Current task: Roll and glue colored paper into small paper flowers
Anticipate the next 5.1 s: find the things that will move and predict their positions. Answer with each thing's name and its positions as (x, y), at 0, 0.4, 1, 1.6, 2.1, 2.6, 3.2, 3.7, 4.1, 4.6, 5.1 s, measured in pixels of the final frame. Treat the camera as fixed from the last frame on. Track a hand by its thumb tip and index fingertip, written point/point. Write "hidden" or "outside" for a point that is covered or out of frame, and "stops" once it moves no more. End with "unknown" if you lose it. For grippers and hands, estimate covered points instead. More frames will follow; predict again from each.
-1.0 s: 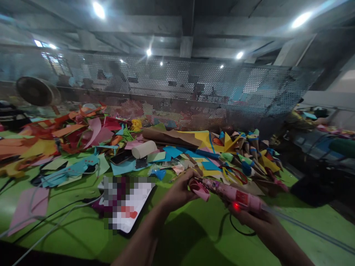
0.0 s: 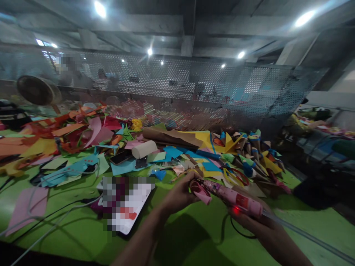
pink hot glue gun: (239, 200) (239, 201) (240, 202) (238, 200) (239, 200) (242, 200) (322, 209) (322, 215) (323, 222) (323, 230) (323, 230)
left hand: (210, 202)/(203, 185) (211, 202)/(202, 185) (209, 199)/(202, 186) (208, 199)/(202, 186) (208, 198)/(201, 185) (208, 198)/(201, 185) (204, 196)/(201, 185) (206, 199)/(201, 186) (206, 197)/(201, 186) (209, 199)/(202, 186) (209, 199)/(202, 188)
right hand: (229, 207)/(230, 208) (229, 208)/(229, 207) (232, 209)/(231, 208) (231, 208)/(228, 200) (231, 209)/(228, 199) (233, 208)/(228, 194) (314, 218)/(310, 228) unknown

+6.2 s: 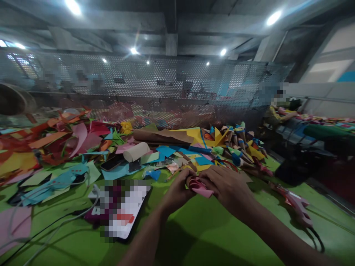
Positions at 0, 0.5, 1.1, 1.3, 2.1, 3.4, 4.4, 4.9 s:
right hand: (201, 177)/(202, 180) (201, 179)/(200, 179) (200, 178)/(195, 179) (200, 176)/(197, 180) (197, 175)/(197, 179) (194, 174)/(190, 177) (196, 174)/(193, 174) (196, 175)/(196, 180)

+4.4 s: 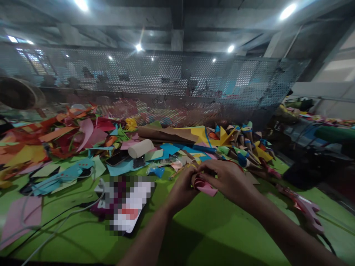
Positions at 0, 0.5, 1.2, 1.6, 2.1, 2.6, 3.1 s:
pink rolled paper flower: (205, 187) (205, 188) (206, 191) (206, 190) (200, 176) (199, 172) (202, 175)
left hand: (204, 185)/(203, 176) (203, 187)/(203, 179) (203, 188)/(204, 179) (206, 190)/(204, 180) (203, 183)/(199, 172) (199, 177)/(197, 169) (199, 181)/(197, 170)
right hand: (201, 173)/(198, 173) (202, 174)/(202, 179) (201, 175)/(202, 178) (199, 176)/(201, 179) (204, 163)/(200, 161) (209, 166)/(202, 168) (209, 168)/(206, 173)

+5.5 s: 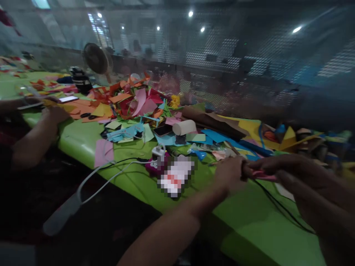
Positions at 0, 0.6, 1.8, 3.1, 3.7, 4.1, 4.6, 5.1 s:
pink rolled paper flower: (260, 175) (260, 179) (265, 187) (270, 187) (270, 190) (270, 195) (271, 198) (267, 194)
right hand: (274, 170)/(261, 167) (281, 170)/(276, 166) (275, 179)/(273, 177) (276, 178)/(272, 176) (275, 179)/(271, 179) (272, 181)/(269, 180) (270, 183)/(268, 184) (271, 180)/(268, 182)

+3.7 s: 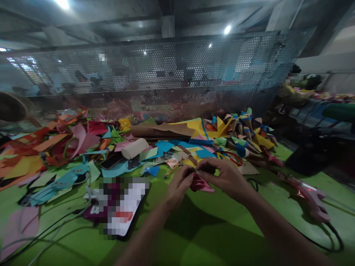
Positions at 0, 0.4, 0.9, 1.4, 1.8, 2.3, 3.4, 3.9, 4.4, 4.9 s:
left hand: (192, 174)/(195, 176) (194, 177)/(195, 181) (195, 178)/(197, 182) (193, 176)/(197, 178) (188, 173)/(192, 174) (186, 172)/(190, 172) (188, 176)/(192, 172) (187, 175)/(190, 171) (188, 175)/(191, 173) (192, 177)/(193, 175)
right hand: (198, 173)/(197, 173) (197, 175)/(197, 174) (197, 178)/(198, 178) (198, 174)/(198, 176) (198, 173)/(199, 177) (198, 173)/(202, 179) (202, 179)/(201, 181) (199, 173)/(198, 174) (200, 175)/(196, 176) (202, 178)/(199, 182)

